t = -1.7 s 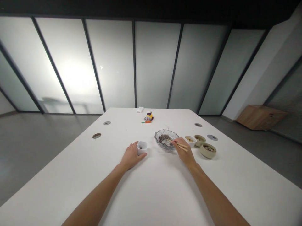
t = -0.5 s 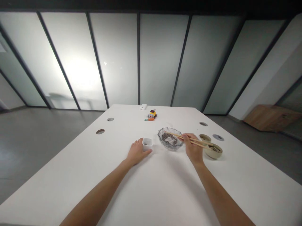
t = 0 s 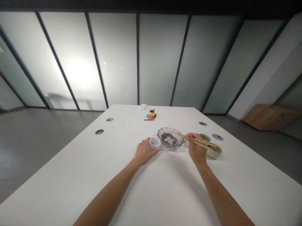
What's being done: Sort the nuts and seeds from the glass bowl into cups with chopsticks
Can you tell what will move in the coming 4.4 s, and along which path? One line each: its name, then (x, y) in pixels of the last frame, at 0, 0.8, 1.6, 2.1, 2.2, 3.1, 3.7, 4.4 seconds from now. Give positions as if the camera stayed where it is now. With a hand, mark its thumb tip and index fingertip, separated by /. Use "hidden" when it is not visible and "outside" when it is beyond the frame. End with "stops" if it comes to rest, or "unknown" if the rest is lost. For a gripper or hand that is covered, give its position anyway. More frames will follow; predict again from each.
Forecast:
pair of wooden chopsticks: (190, 139) (185, 141) (185, 142) (184, 142) (184, 143) (185, 141) (180, 142) (181, 142)
right hand: (187, 135)/(184, 137) (179, 138)/(177, 140) (179, 139)/(178, 142) (178, 140)/(178, 142) (178, 141)/(178, 142) (182, 137)/(181, 140) (174, 139)/(173, 141) (175, 138)/(174, 140)

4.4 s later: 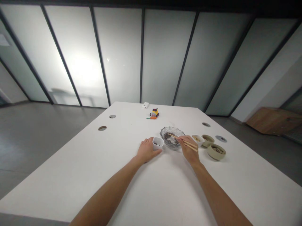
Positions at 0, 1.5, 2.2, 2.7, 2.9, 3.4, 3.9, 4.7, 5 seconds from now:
pair of wooden chopsticks: (184, 142) (185, 143) (191, 145) (190, 145) (190, 144) (190, 144) (187, 145) stops

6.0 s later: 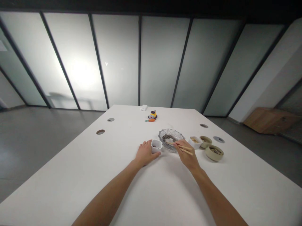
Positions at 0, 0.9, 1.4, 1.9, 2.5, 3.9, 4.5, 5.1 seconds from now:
pair of wooden chopsticks: (181, 148) (185, 148) (190, 145) (192, 145) (190, 145) (182, 146) stops
right hand: (174, 144)/(173, 146) (177, 143)/(174, 145) (184, 140)/(181, 143) (185, 139)/(185, 145) (183, 142)/(181, 144) (175, 143)/(174, 145) stops

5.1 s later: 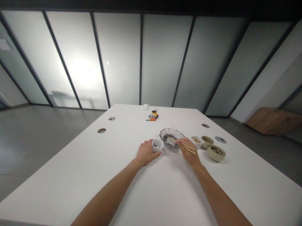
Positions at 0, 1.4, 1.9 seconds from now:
right hand: (177, 141)/(176, 144) (182, 142)/(180, 143) (185, 140)/(182, 142)

